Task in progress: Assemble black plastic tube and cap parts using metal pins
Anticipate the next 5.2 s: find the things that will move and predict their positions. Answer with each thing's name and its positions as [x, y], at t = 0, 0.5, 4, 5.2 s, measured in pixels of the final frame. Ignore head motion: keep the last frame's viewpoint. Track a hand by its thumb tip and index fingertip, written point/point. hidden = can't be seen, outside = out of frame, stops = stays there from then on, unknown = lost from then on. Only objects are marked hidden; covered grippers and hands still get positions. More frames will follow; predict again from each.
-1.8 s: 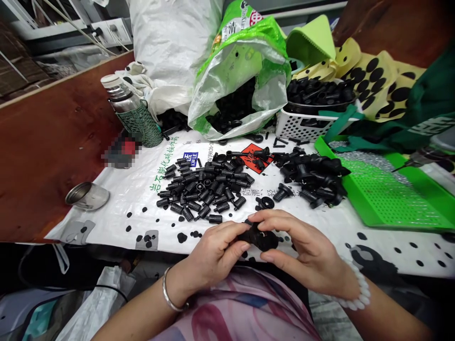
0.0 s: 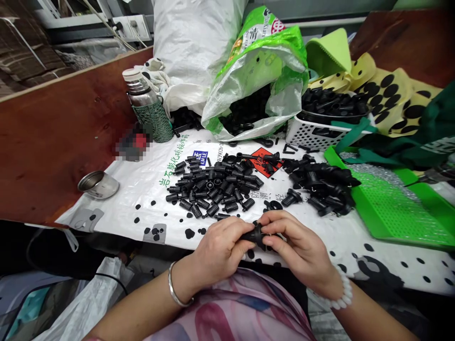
black plastic tube with cap fitted: [255, 235] [257, 230] [298, 241] hidden
left hand: [253, 241]/[258, 232] [247, 223]/[251, 233] unknown
right hand: [267, 235]/[263, 234] [273, 234]/[269, 232] [305, 261]/[296, 224] [309, 247]/[310, 230]

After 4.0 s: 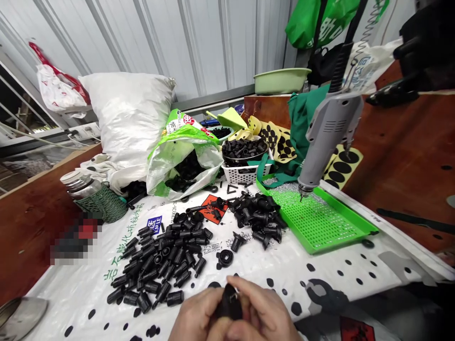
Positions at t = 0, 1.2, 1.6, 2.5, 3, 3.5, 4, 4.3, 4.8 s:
black plastic tube: hidden hidden [218, 215] [202, 339] [196, 324] [190, 311] [185, 300] [185, 305] [183, 314]
right hand: [235, 331]/[229, 280] [253, 301]/[244, 280] [253, 302]/[244, 286] [216, 222]/[221, 219] [212, 200]/[216, 195] [227, 195]/[229, 189] [221, 200]/[223, 193] [227, 193]/[229, 187] [210, 202]/[216, 200]

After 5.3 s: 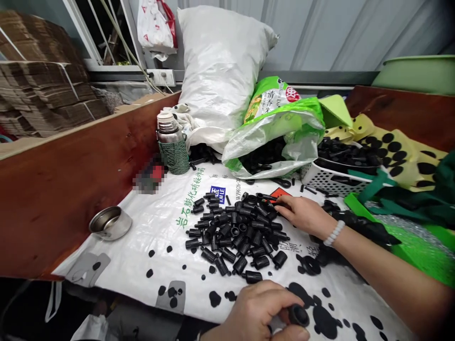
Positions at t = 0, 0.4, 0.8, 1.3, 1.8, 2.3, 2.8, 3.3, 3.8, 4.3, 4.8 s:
black plastic tube: [297, 315] [295, 310] [299, 316] [299, 310] [307, 289] [303, 285] [298, 281] stops
round black plastic cap: [310, 265] [310, 265] [310, 265] [308, 264] [323, 267] [386, 340] outside outside [325, 303] [330, 304] [324, 305]
thin metal pin: hidden hidden hidden hidden hidden hidden hidden hidden [443, 294] [369, 322] [371, 331]
left hand: outside/[308, 305] [304, 331]/[306, 308] [307, 327]/[307, 309] [309, 327]/[308, 306] [310, 297]/[307, 285] [341, 330]/[337, 296] outside outside/[350, 334] [343, 297]/[328, 300] [334, 293]/[331, 287] [350, 314]/[321, 286]
right hand: [278, 205]/[278, 206] [305, 281]/[291, 257] [316, 326]/[298, 304] [309, 269]/[308, 266] [331, 278]/[323, 271] outside/[385, 334] outside [396, 285]/[398, 296] outside/[454, 296] outside/[393, 334] outside

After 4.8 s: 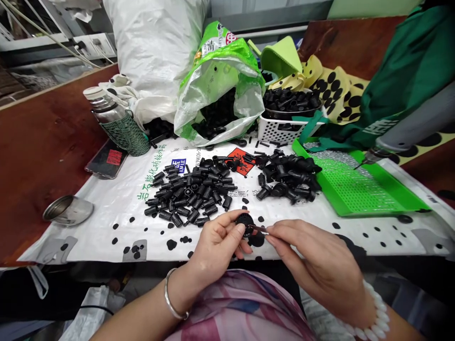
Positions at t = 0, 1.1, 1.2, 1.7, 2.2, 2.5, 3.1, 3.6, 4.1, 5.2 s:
round black plastic cap: [245, 225] [254, 231] [254, 231] [255, 236] [255, 242] [259, 243] [251, 238] [245, 246] [236, 246] [277, 232]
thin metal pin: [261, 229] [263, 236] [263, 236] [244, 237] [249, 237] [252, 238] [257, 238] hidden hidden [287, 231]
left hand: [251, 223]/[249, 214] [255, 229]/[256, 217] [255, 230]/[257, 218] [258, 251]/[259, 224] [249, 251]/[262, 230] [247, 257]/[260, 226] [240, 239]/[248, 242] [238, 242]/[244, 249] [233, 242]/[241, 250] [238, 219]/[239, 212]
right hand: [276, 239]/[266, 234] [273, 244]/[262, 244] [270, 243]/[262, 243] [262, 242]/[258, 238] [259, 243]/[260, 243] [263, 244]/[265, 244] [250, 253]/[253, 227] [251, 261]/[248, 235] [242, 263]/[237, 233] [284, 232]/[281, 229]

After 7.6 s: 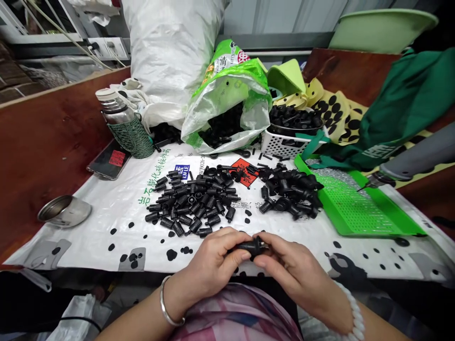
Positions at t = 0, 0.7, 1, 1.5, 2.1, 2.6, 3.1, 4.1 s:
black plastic tube: [247, 247] [241, 240] [245, 243] [244, 230] hidden hidden hidden hidden
round black plastic cap: [257, 246] [251, 242] [252, 243] [250, 230] hidden hidden hidden hidden
left hand: [249, 253]/[256, 245] [240, 247]/[245, 237] [241, 251]/[248, 240] [242, 238]/[246, 225] [234, 233]/[238, 217] [234, 234]/[239, 222] [232, 238]/[239, 226] [233, 239]/[240, 228]
right hand: [258, 254]/[253, 246] [251, 249]/[246, 230] [249, 254]/[244, 232] [249, 232]/[243, 226] [293, 195]/[296, 182] [256, 189]/[262, 192] [245, 189]/[247, 191] [217, 177]/[219, 171]

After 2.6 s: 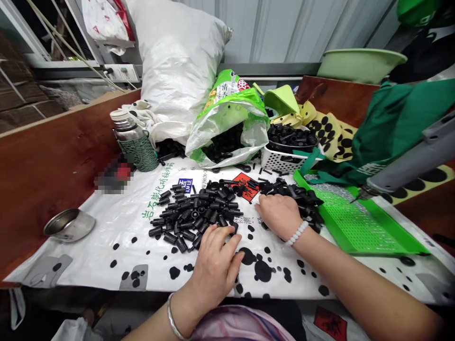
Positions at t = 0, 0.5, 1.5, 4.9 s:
right hand: [258, 203]/[263, 207] [247, 203]/[249, 206] [220, 191]/[221, 185] [290, 120]/[287, 119]

